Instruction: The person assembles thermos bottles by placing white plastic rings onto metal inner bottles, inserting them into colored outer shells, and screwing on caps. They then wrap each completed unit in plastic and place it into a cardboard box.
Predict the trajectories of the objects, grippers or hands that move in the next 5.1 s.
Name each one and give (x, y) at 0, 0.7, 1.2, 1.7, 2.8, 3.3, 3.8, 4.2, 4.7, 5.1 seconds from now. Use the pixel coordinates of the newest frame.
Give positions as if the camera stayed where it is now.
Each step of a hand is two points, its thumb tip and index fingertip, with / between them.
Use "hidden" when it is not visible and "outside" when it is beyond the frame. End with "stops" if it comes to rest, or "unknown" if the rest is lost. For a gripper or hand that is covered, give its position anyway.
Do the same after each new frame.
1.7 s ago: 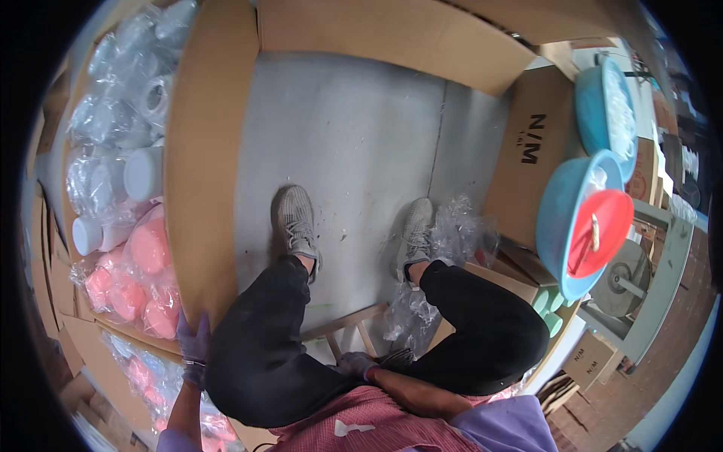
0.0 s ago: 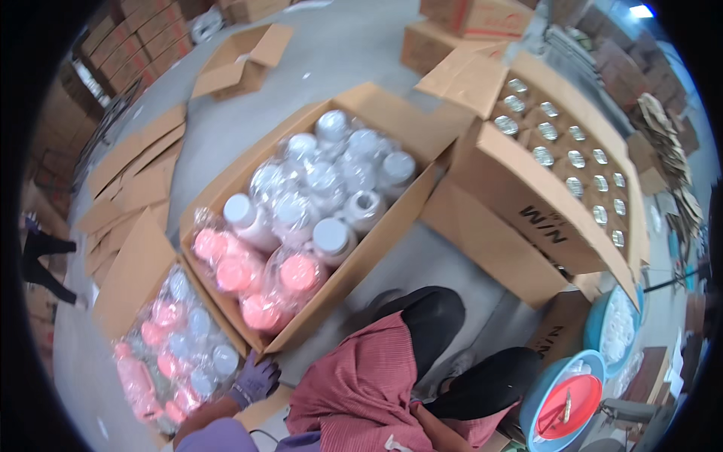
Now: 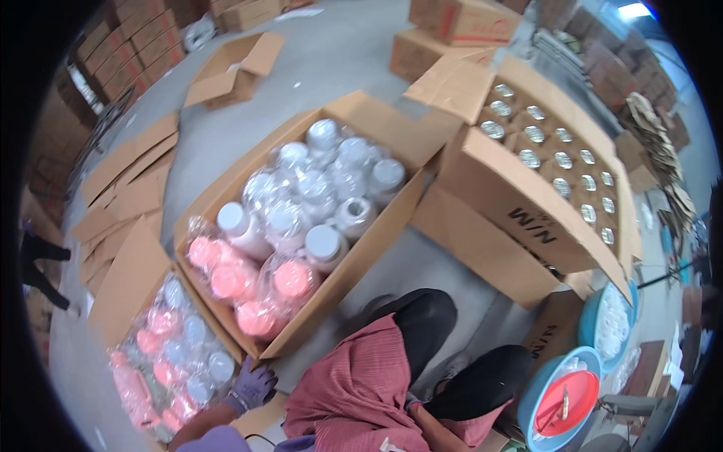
divided cardboard box of inner bottles: (537, 175) (542, 176) (523, 183) (515, 178) (510, 188) (506, 196) (530, 189) (531, 190) (524, 188) (528, 184)
left hand: (271, 390)/(271, 381) (463, 147)/(460, 120) (402, 158)/(402, 152) (397, 160)/(408, 161) (400, 132)/(402, 136) (385, 126)/(387, 131) (353, 125)/(356, 114) (435, 195)/(457, 146) (429, 188)/(441, 157) (423, 187)/(429, 157)
right hand: (389, 391)/(390, 392) (589, 276)/(594, 279) (582, 285)/(576, 281) (577, 289)/(569, 281) (557, 284)/(551, 284) (547, 293)/(541, 295) (523, 362)/(516, 364) (568, 364)/(570, 366) (582, 283)/(582, 280) (585, 287)/(581, 289)

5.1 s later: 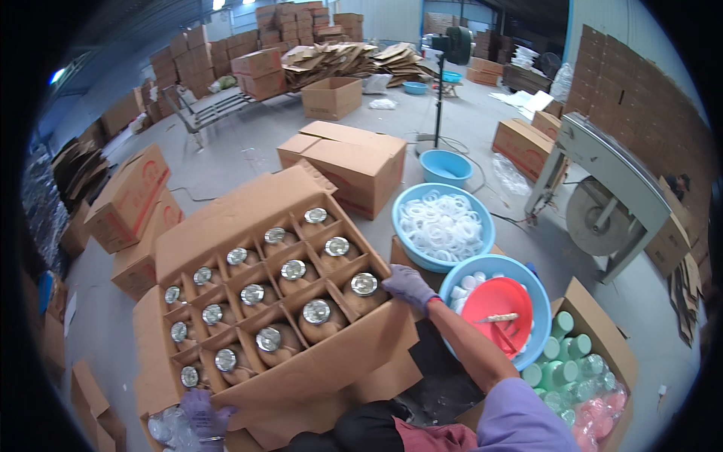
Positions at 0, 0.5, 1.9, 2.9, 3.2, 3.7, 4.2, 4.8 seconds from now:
bunch of white plastic rings: hidden hidden (465, 238) (280, 249) (267, 261) (289, 331) (284, 327) (284, 329)
white plastic ring: hidden hidden hidden (221, 312) (232, 356) (235, 361) (230, 361) (223, 361)
white plastic ring: hidden hidden hidden hidden hidden hidden (251, 339) (199, 376)
left hand: (238, 410)/(213, 397) (301, 397)/(294, 359) (335, 376)/(336, 333) (216, 309)/(222, 311) (222, 342)/(226, 349) (238, 367)/(224, 358) (240, 339)/(244, 340) (199, 377)/(200, 384)
right hand: (389, 280)/(393, 277) (392, 264)/(391, 265) (458, 235)/(460, 224) (280, 258)/(272, 244) (279, 269)/(265, 252) (274, 328)/(277, 330) (278, 328)/(283, 324) (282, 322)/(278, 314)

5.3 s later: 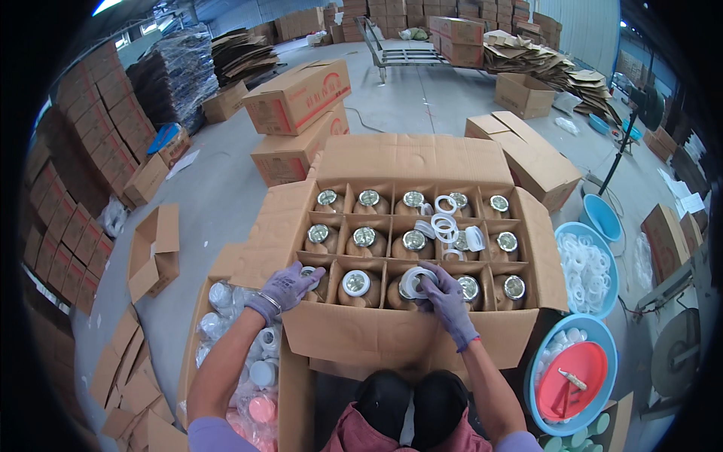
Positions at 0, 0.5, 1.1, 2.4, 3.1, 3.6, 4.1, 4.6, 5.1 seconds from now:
bunch of white plastic rings: (417, 282) (398, 282) hidden (461, 238) (435, 277) (437, 277) (431, 276) (456, 286) (443, 281)
white plastic ring: hidden hidden (402, 287) hidden (351, 223) (359, 237) stops
white plastic ring: hidden hidden (472, 271) (463, 287) stops
white plastic ring: hidden hidden hidden hidden hidden hidden hidden (434, 264) (422, 289)
left hand: (302, 288)/(314, 271) (392, 277)/(393, 283) (393, 282)/(390, 284) (445, 256)/(436, 249) (343, 223)/(339, 219) (353, 254)/(356, 244) (358, 252)/(357, 234) (419, 272)/(422, 274) (402, 280)/(406, 290)
right hand: (422, 278)/(419, 264) (401, 281)/(400, 266) (474, 272)/(475, 271) (469, 250)/(474, 241) (438, 288)/(446, 282) (436, 292)/(444, 283) (433, 291)/(440, 283) (450, 278)/(449, 266) (460, 270)/(463, 265)

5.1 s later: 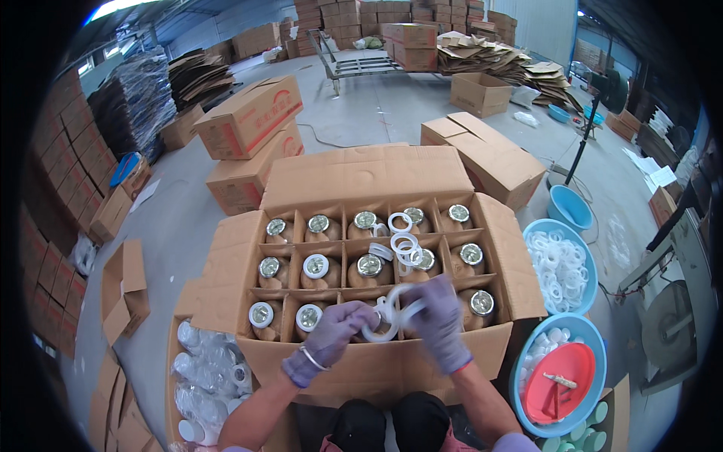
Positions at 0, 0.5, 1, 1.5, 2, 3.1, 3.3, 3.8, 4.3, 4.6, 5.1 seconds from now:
bunch of white plastic rings: (407, 307) (462, 314) (475, 310) (473, 310) (473, 310) (462, 320) (468, 317) (467, 321) (447, 309) (428, 304) hidden
white plastic ring: (378, 325) (273, 264) stops
white plastic ring: hidden (390, 309) (390, 309) (366, 319) (373, 313) (368, 318) stops
white plastic ring: hidden hidden hidden hidden hidden (352, 246) (272, 222) (278, 222) stops
left hand: (362, 311)/(368, 320) (270, 276)/(271, 271) (340, 304)/(340, 291) (357, 334)/(361, 325) (369, 319)/(366, 308) (336, 253)/(340, 247) (275, 226)/(273, 224) (281, 230)/(280, 222) (431, 315)/(432, 307) (419, 301)/(422, 296) (327, 252)/(332, 249)
right hand: (425, 294)/(427, 290) (463, 296)/(460, 292) (476, 296)/(472, 290) (477, 296)/(472, 290) (475, 297)/(470, 291) (456, 300)/(451, 296) (466, 297)/(461, 297) (463, 297)/(460, 296) (444, 307)/(448, 298) (422, 325)/(430, 314) (481, 290)/(482, 278)

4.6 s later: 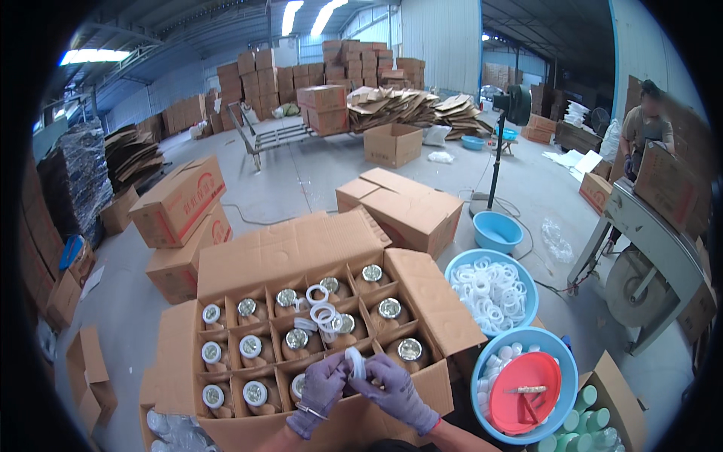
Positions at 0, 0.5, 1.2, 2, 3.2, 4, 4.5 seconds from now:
white plastic ring: hidden (264, 336) (248, 305) stops
white plastic ring: hidden (394, 335) (399, 319) (390, 309) stops
white plastic ring: hidden hidden hidden (330, 322) (400, 336) (407, 349) (413, 350)
white plastic ring: hidden hidden hidden (322, 313) (319, 337) (333, 346) (328, 349)
left hand: (347, 362)/(350, 357) (253, 334)/(258, 330) (244, 307)/(242, 302) (301, 323)/(301, 313) (310, 336)/(316, 333) (324, 342)/(329, 337) (319, 348)/(325, 342)
right hand: (352, 384)/(358, 373) (403, 340)/(401, 328) (408, 309)/(403, 307) (394, 313)/(395, 303) (398, 324)/(402, 322) (414, 343)/(414, 338) (423, 349)/(420, 338)

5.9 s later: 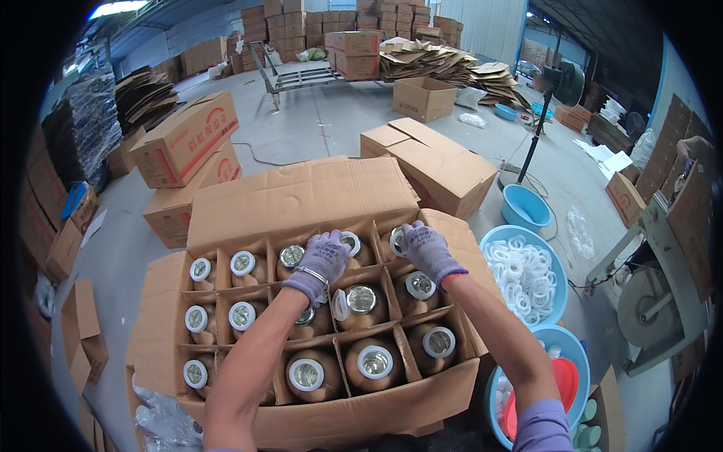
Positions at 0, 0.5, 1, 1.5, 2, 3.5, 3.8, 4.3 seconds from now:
white plastic ring: (312, 266) (312, 266) (312, 266) (309, 264) (297, 252) stops
white plastic ring: (340, 304) (340, 304) (340, 304) (344, 302) (363, 293) stops
white plastic ring: (314, 295) (314, 295) (314, 295) (314, 295) (314, 295) (307, 305) (302, 306) (305, 301)
white plastic ring: (316, 290) (316, 290) (316, 290) (316, 290) (316, 290) (377, 334) (398, 390) (424, 433)
left hand: (343, 259)/(344, 253) (357, 249)/(355, 239) (297, 265)/(301, 257) (302, 251)/(300, 246) (294, 267)/(294, 256) (298, 299)/(292, 297) (288, 302)/(286, 301) (292, 315)/(292, 297)
right hand: (404, 245)/(406, 232) (409, 222)/(409, 221) (398, 244)/(393, 230) (354, 309)/(351, 304) (360, 279)/(366, 277) (375, 326)/(376, 304) (404, 387)/(399, 369) (435, 429)/(433, 413)

